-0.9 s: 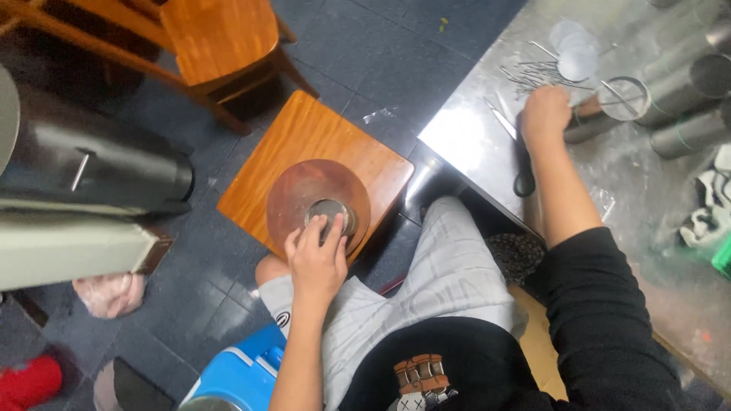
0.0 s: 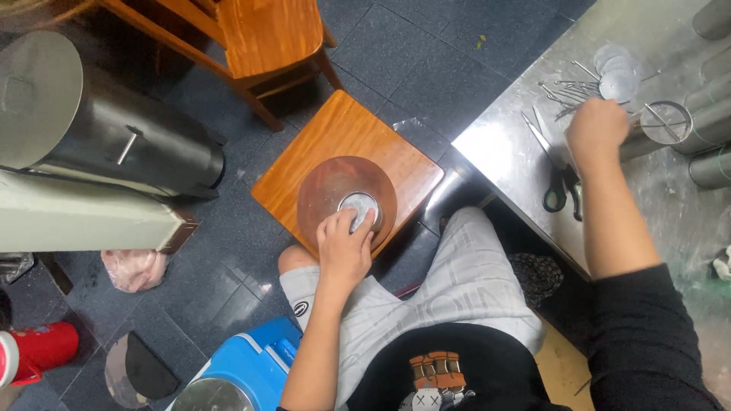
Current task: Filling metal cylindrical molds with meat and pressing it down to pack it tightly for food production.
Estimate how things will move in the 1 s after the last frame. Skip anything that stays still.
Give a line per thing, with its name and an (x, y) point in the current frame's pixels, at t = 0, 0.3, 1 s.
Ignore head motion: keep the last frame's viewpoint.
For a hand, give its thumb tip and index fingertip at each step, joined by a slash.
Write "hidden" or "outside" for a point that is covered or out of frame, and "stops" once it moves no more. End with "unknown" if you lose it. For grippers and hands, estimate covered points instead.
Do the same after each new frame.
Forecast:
thin metal pin: (568, 112) (456, 188) (401, 211)
right hand: (588, 126)/(587, 122) (472, 187)/(466, 177) (426, 207)/(422, 206)

